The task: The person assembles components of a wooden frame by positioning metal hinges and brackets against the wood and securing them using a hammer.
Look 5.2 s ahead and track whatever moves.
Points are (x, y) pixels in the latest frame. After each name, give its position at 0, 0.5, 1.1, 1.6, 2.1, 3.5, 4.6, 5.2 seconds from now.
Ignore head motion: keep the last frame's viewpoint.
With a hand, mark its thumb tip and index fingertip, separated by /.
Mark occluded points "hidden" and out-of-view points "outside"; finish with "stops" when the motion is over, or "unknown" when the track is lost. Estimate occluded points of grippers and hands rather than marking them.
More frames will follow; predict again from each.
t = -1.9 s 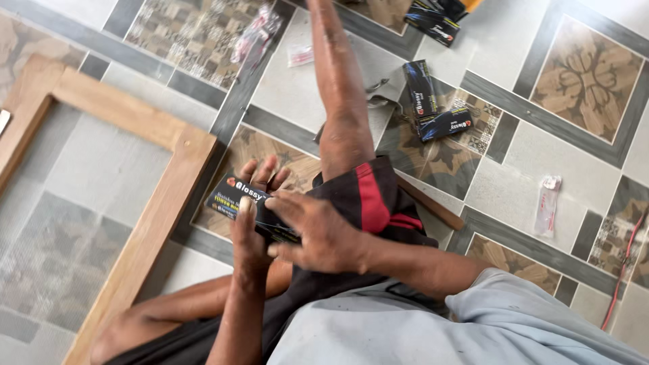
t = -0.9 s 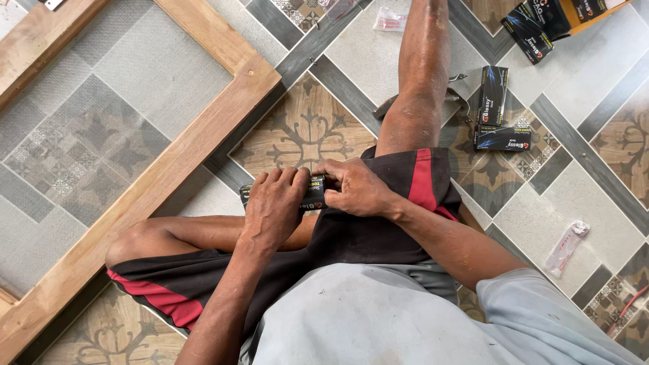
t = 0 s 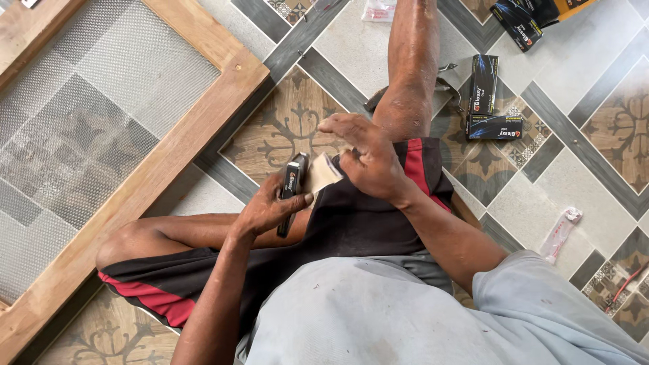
black Glossy cardboard box: (294, 188) (281, 210) (167, 240) outside outside hidden hidden hidden
metal tower bolt: hidden hidden (326, 122) (311, 143) (310, 163) (346, 157) (245, 81) (241, 84)
clear plastic wrapper with red print: hidden hidden (320, 123) (301, 147) (312, 167) (497, 164) hidden hidden
left hand: (314, 197)/(304, 180) (298, 210)/(302, 216) (187, 262)/(171, 234) (141, 327)/(113, 322) (266, 157)/(280, 138) (320, 147)/(322, 132) (249, 109)/(207, 71) (225, 105)/(188, 72)
right hand: (343, 153)/(322, 131) (303, 203)/(293, 173) (353, 107)/(353, 103) (346, 117)/(342, 114) (327, 144)/(324, 148) (355, 173)/(362, 154) (387, 32)/(389, 22) (262, 82)/(265, 72)

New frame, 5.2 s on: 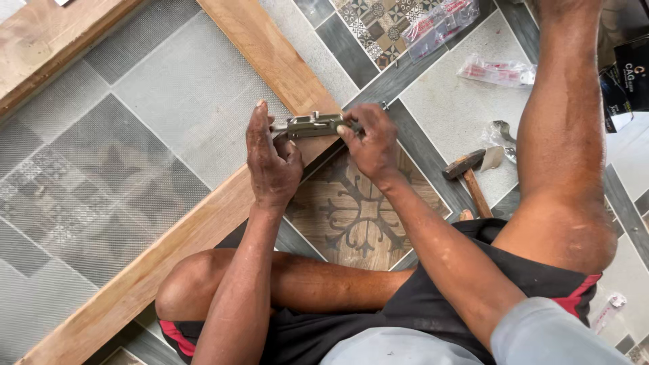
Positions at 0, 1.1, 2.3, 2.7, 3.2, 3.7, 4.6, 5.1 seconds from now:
metal tower bolt: (314, 126) (309, 126) (306, 124) (305, 124) (300, 124) (294, 127) (424, 192) (424, 192)
small metal screw: (384, 104) (384, 104) (384, 104) (384, 104) (375, 110) (367, 115) (336, 152) (461, 228)
left hand: (285, 142)/(260, 104) (298, 149)/(280, 115) (289, 151)/(266, 118) (288, 150)/(265, 117) (282, 151)/(261, 118) (280, 150)/(258, 115) (321, 174)/(300, 143) (463, 238)/(468, 203)
right hand: (338, 127)/(344, 116) (332, 107)/(333, 98) (332, 118)/(350, 96) (329, 120)/(346, 102) (368, 105)/(374, 95) (365, 113)/(365, 104) (345, 153)/(344, 143) (470, 235)/(459, 219)

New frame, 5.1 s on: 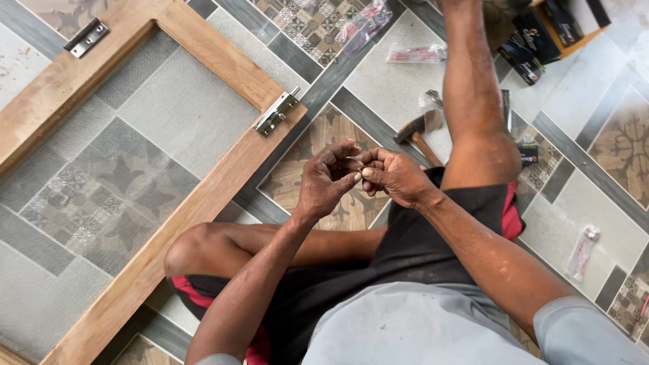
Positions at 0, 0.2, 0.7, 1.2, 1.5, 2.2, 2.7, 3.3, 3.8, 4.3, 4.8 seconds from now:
wooden-handled hammer: (426, 148) (426, 148) (384, 138) (405, 165) (399, 157) (352, 101) (319, 139) (298, 130) (383, 104) (303, 134) (304, 129)
small metal screw: (360, 170) (378, 183) (223, 149) (251, 101) (251, 106) hidden hidden hidden hidden hidden hidden
left hand: (359, 175)/(353, 145) (376, 185)/(366, 151) (220, 147)/(206, 127) (249, 103)/(246, 77) (247, 108)/(245, 80) (243, 113)/(241, 78) (239, 113)/(232, 72) (235, 116)/(220, 71) (237, 117)/(217, 79) (236, 132)/(215, 107) (236, 133)/(214, 105)
right hand: (365, 172)/(359, 165) (385, 181)/(374, 175) (381, 156)/(377, 142) (405, 176)/(413, 163) (396, 165)/(407, 151) (356, 162)/(356, 136) (343, 170)/(341, 140) (326, 173)/(324, 140) (354, 158)/(354, 146) (330, 170)/(322, 131) (322, 164)/(314, 125)

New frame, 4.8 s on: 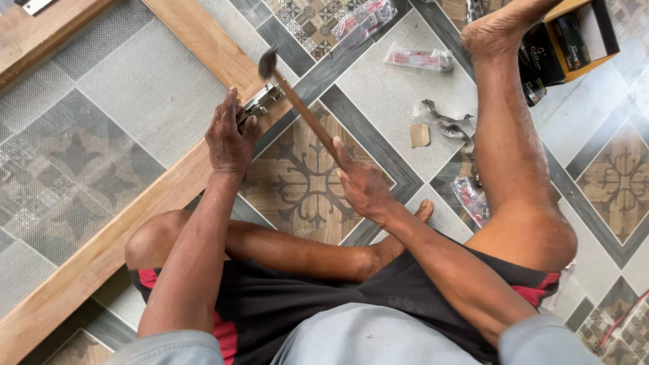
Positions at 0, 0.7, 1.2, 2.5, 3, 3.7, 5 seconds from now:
wooden-handled hammer: (316, 127) (349, 87) (315, 109) (363, 120) (374, 187) (357, 178) (363, 220)
left hand: (248, 121)/(231, 89) (246, 120)/(226, 87) (248, 120)/(226, 84) (243, 127)/(204, 87) (250, 128)/(211, 90) (236, 126)/(205, 91) (228, 118)/(202, 86)
right hand: (332, 171)/(334, 133) (361, 164)/(383, 137) (347, 168)/(352, 137) (372, 158)/(374, 145) (383, 217)/(380, 214) (364, 215)/(369, 211) (273, 106)/(268, 97)

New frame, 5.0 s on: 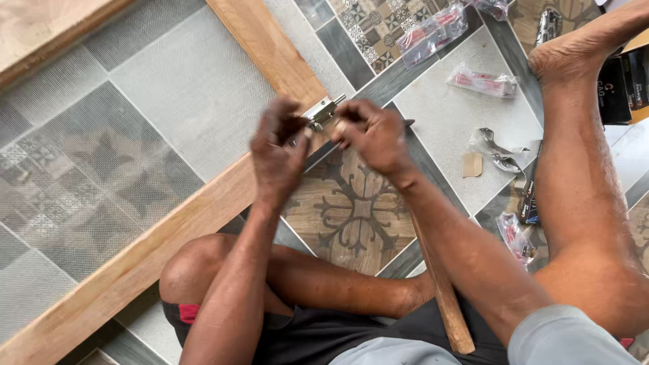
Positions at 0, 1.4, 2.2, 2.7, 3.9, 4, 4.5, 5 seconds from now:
wooden-handled hammer: (430, 253) (430, 253) (440, 217) (380, 182) (385, 177) (408, 150) (355, 170) (416, 154)
left hand: (306, 131)/(289, 96) (310, 118)/(309, 82) (301, 122)/(306, 87) (293, 121)/(298, 76) (289, 117)/(276, 62) (285, 120)/(263, 70) (296, 131)/(247, 87) (295, 129)/(239, 90)
right hand: (349, 124)/(344, 114) (433, 213)/(446, 187) (426, 228)/(431, 199) (395, 226)/(388, 187) (392, 222)/(398, 189) (409, 215)/(427, 180) (377, 211)/(376, 175) (404, 212)/(436, 189)

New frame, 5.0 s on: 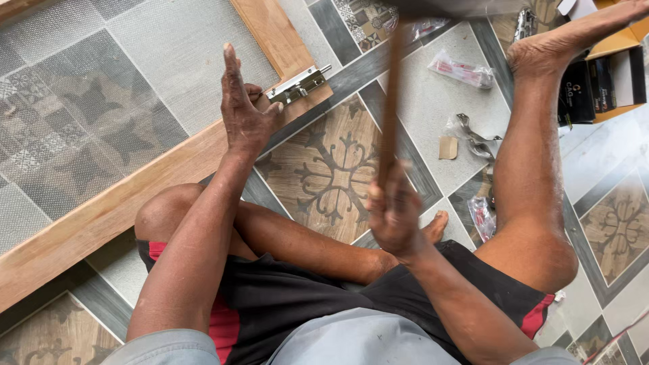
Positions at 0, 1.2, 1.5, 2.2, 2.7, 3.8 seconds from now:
wooden-handled hammer: (390, 122) (370, 119) (333, 141) (325, 144) (358, 140) (389, 253)
left hand: (281, 107)/(228, 55) (283, 109)/(231, 59) (280, 107)/(225, 55) (279, 112)/(226, 61) (283, 107)/(234, 53) (281, 92)/(282, 55)
right hand: (377, 194)/(408, 169) (365, 194)/(383, 166) (343, 194)/(349, 156) (345, 194)/(341, 163) (362, 196)/(377, 158) (377, 267)/(393, 234)

